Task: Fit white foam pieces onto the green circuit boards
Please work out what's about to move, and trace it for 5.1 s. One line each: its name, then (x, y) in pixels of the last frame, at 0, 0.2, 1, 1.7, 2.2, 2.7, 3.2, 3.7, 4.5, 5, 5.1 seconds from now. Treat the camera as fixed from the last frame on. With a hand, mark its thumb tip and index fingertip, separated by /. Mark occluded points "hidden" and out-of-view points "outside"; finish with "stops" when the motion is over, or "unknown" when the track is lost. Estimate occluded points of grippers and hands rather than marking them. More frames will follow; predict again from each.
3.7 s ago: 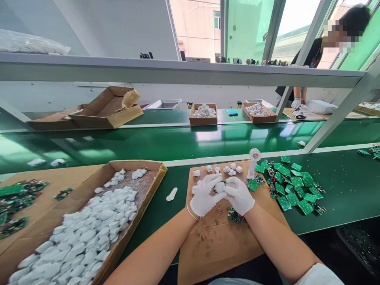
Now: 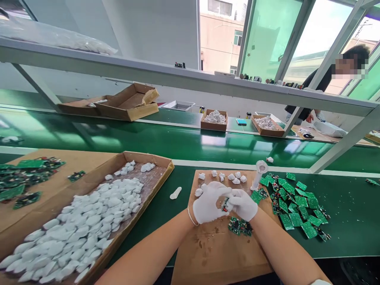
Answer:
left hand: (227, 209)/(231, 191) (227, 221)/(229, 198) (223, 223)/(225, 196) (227, 218)/(225, 195) (230, 223)/(230, 200) (230, 223)/(230, 199) (229, 216)/(230, 199) (226, 210)/(230, 200) (220, 202)/(227, 192) (218, 204)/(226, 196) (219, 204)/(226, 195)
right hand: (228, 199)/(228, 203) (226, 204)/(227, 211) (233, 201)/(226, 210) (226, 200)/(229, 210) (223, 209)/(233, 209) (225, 203)/(228, 208) (225, 211)/(230, 210) (225, 201)/(221, 199) (224, 219)/(237, 223) (218, 227)/(232, 229) (219, 224)/(231, 226)

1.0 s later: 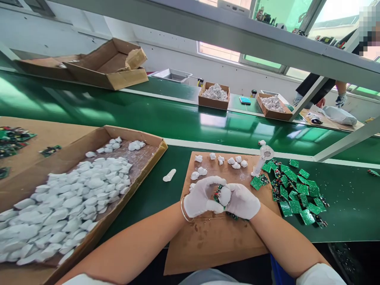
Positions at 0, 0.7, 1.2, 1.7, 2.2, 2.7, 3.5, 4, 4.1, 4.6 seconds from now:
green circuit board: (220, 194) (220, 192) (224, 197) (224, 197) (223, 198) (224, 197) (218, 189) (219, 191) (219, 190) (216, 185)
white foam piece: (224, 196) (226, 192) (228, 196) (228, 196) (228, 196) (227, 195) hidden hidden hidden (223, 185)
left hand: (222, 215)/(224, 184) (226, 208)/(224, 183) (229, 213)/(230, 189) (229, 213)/(231, 188) (228, 206)/(231, 189) (226, 200)/(231, 191) (219, 189)/(228, 180) (216, 191)/(225, 183) (217, 190)/(225, 182) (226, 195)/(227, 179)
right hand: (234, 194)/(226, 200) (226, 191)/(229, 200) (222, 200)/(233, 199) (224, 193)/(227, 198) (224, 202)/(230, 200) (224, 191)/(220, 187) (222, 209)/(237, 214) (215, 216)/(230, 218) (216, 213)/(230, 216) (230, 202)/(236, 211)

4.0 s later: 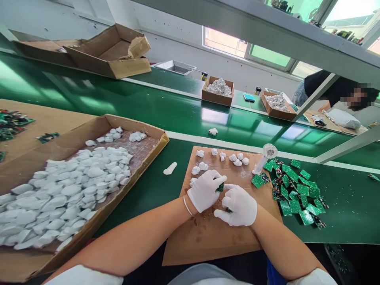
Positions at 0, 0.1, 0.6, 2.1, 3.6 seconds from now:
white foam piece: hidden hidden (225, 181) (225, 190) (221, 178)
left hand: (217, 186)/(227, 179) (218, 186)/(227, 179) (228, 191)/(230, 176) (218, 191)/(232, 178) (225, 186)/(224, 172)
right hand: (216, 212)/(231, 215) (217, 208)/(231, 213) (232, 199)/(238, 208) (227, 195)/(228, 178) (240, 181)/(238, 170)

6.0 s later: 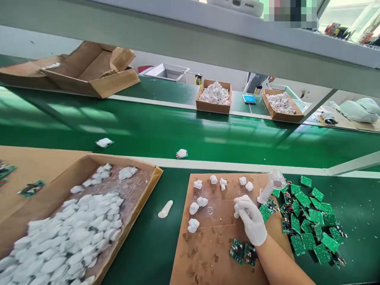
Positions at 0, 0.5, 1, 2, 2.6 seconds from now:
green circuit board: (237, 251) (237, 251) (237, 251) (214, 221) (213, 219)
white foam piece: (237, 208) (238, 213) (236, 218) (233, 219) (226, 219)
right hand: (240, 209)/(238, 206) (248, 205)/(240, 200) (239, 208)/(231, 211) (228, 206)/(227, 205) (229, 213)/(227, 206)

